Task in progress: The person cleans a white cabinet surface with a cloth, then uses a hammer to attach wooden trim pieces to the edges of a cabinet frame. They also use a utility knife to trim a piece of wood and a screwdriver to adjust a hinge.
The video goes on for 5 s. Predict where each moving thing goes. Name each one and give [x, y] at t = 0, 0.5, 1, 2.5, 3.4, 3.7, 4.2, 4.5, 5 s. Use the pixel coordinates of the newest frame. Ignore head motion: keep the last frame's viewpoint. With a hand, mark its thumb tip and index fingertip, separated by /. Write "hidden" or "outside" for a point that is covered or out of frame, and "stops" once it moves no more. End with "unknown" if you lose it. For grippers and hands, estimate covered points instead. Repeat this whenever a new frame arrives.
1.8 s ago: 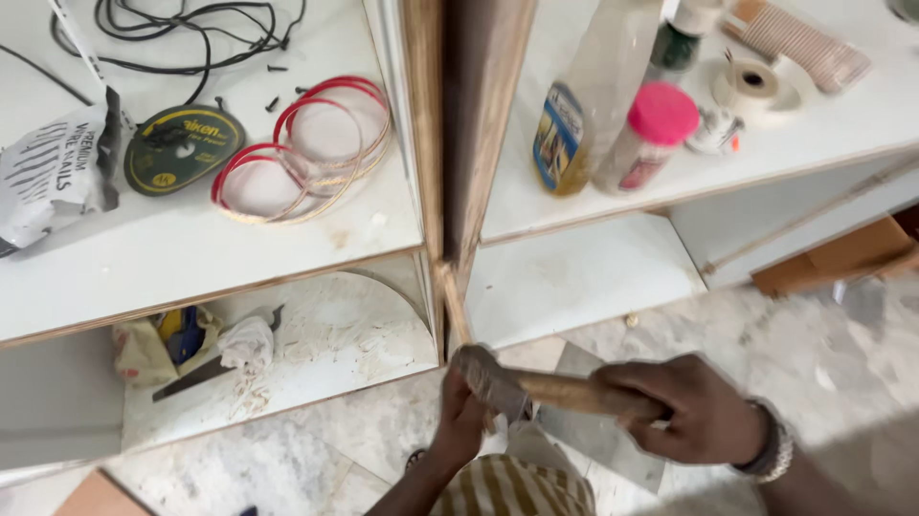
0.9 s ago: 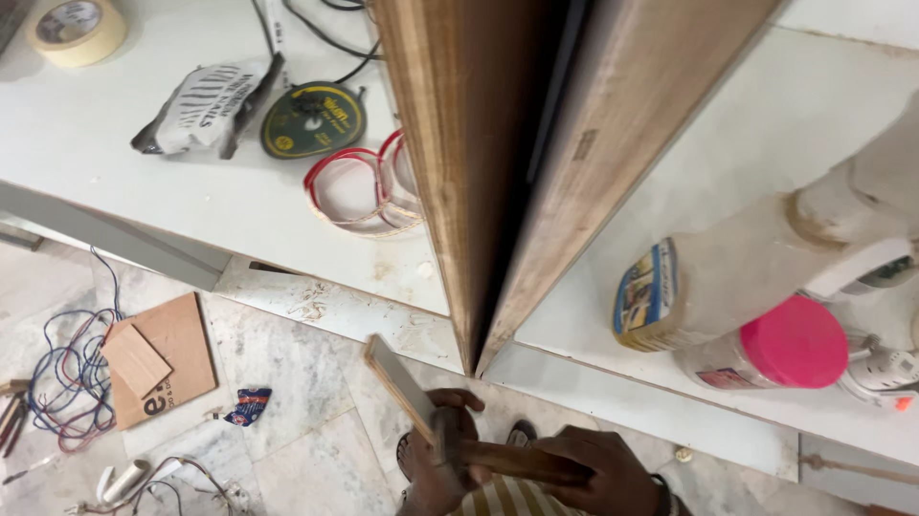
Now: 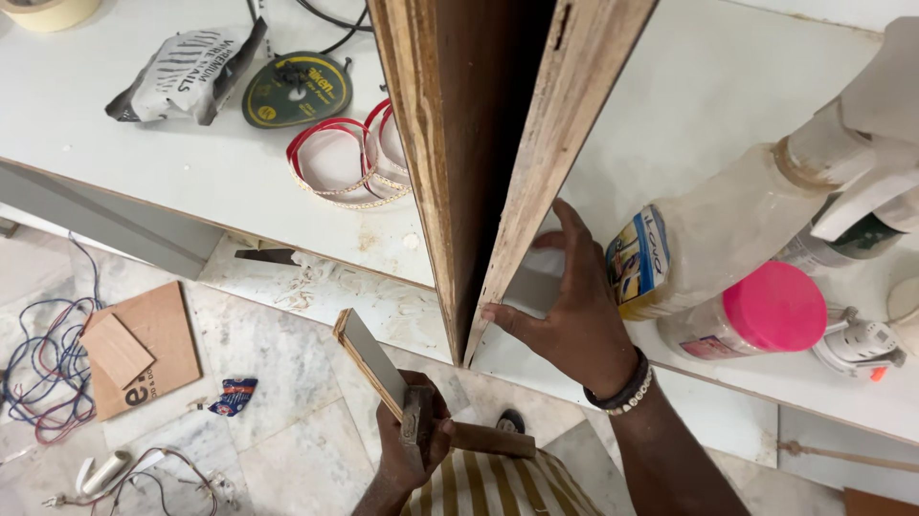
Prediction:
wooden-handled hammer: [467, 437] [467, 442] [469, 440] [479, 448] [487, 446] [479, 450] [470, 457] [461, 457] [491, 437]
short plywood trim strip: [376, 367] [388, 364] [393, 366] [415, 372] [440, 384] [439, 392] [444, 400] [439, 397] [467, 381]
left hand: [446, 418]/[434, 402] [447, 418]/[437, 391] [454, 414]/[440, 385] [468, 426]/[452, 393] [489, 435]/[471, 400] [486, 444]/[470, 407] [484, 451]/[472, 428] [475, 454]/[465, 426] [517, 460]/[478, 392]
right hand: [490, 315]/[565, 203] [483, 318]/[556, 206] [542, 277]/[565, 225] [536, 268]/[529, 244] [519, 280]/[524, 233] [520, 283]/[530, 219] [521, 281]/[520, 222] [515, 285]/[529, 221] [488, 440]/[491, 411]

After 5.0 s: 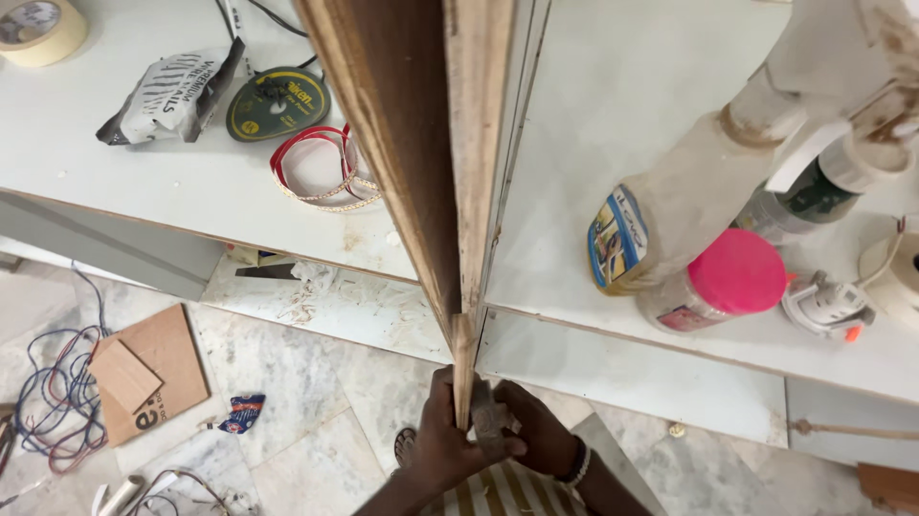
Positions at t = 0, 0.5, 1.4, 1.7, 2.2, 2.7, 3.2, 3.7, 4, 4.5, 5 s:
wooden-handled hammer: [492, 427] [556, 377] [561, 388] [569, 392] [586, 442] [532, 273] [532, 222] hidden hidden hidden hidden
short plywood trim strip: [462, 373] [483, 333] [434, 388] [459, 393] [431, 388] [460, 433] outside outside outside outside outside
left hand: [516, 445]/[474, 382] [458, 398]/[474, 372] [433, 443]/[445, 411] [455, 443]/[465, 415] [426, 431]/[439, 405] [436, 470]/[457, 451] outside/[573, 503] outside outside outside outside
right hand: [490, 430]/[491, 402] [549, 397]/[541, 389] [541, 305]/[518, 331] [551, 315]/[528, 340] [561, 473]/[562, 453] [519, 253]/[570, 190] outside/[602, 480] outside outside outside outside

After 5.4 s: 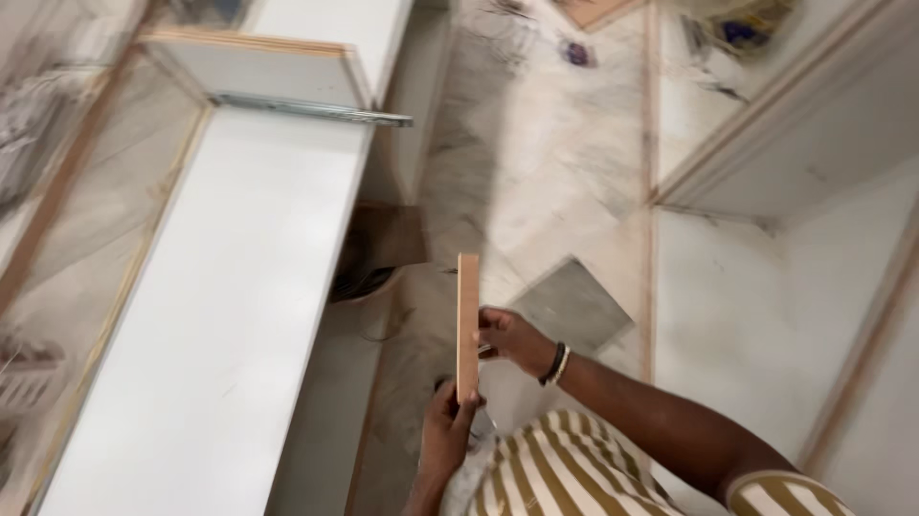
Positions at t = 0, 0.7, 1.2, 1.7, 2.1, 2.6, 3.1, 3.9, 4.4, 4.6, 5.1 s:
short plywood trim strip: [467, 328] outside outside outside outside outside outside hidden hidden hidden hidden
dark hacksaw blade: hidden hidden hidden hidden outside outside outside [801, 395] [643, 106] [665, 82] outside
left hand: [471, 391]/[473, 396] [574, 242]/[574, 242] [597, 254]/[595, 253] [638, 424]/[609, 470] outside [682, 486]/[669, 477] [636, 474]/[626, 460] [641, 370]/[664, 368] [602, 136]/[605, 160] [625, 105]/[620, 123] outside
right hand: [474, 331]/[463, 320] outside [790, 335]/[795, 330] [630, 437]/[675, 466] outside outside outside [636, 380]/[640, 377] [628, 180]/[611, 184] [658, 91]/[635, 94] outside

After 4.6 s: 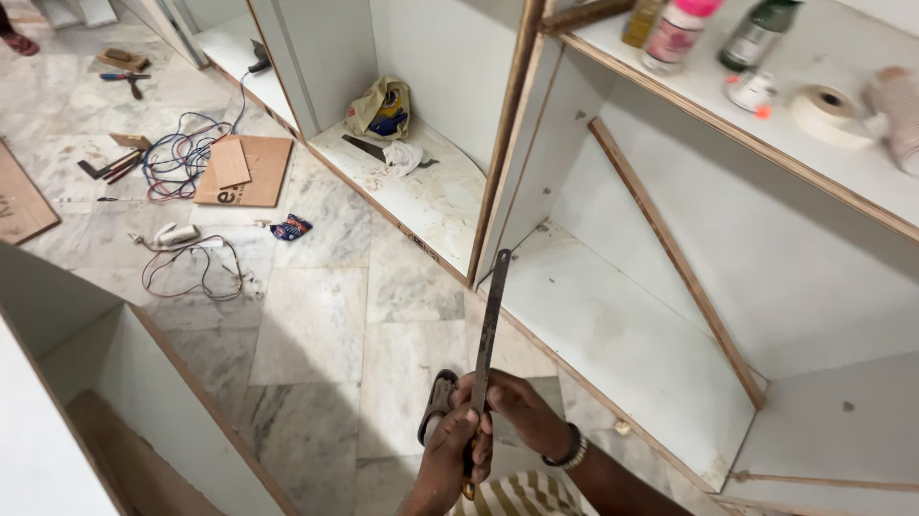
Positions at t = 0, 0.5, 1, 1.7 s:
wooden-handled hammer: [586, 13] [586, 13] outside outside
dark hacksaw blade: [485, 365] [450, 148] [470, 88] [543, 69]
left hand: [470, 405]/[487, 428] [422, 206]/[429, 229] [435, 116]/[427, 142] [505, 109]/[502, 134]
right hand: [496, 389]/[468, 390] [434, 179]/[428, 195] [570, 52]/[553, 54] [635, 24]/[690, 14]

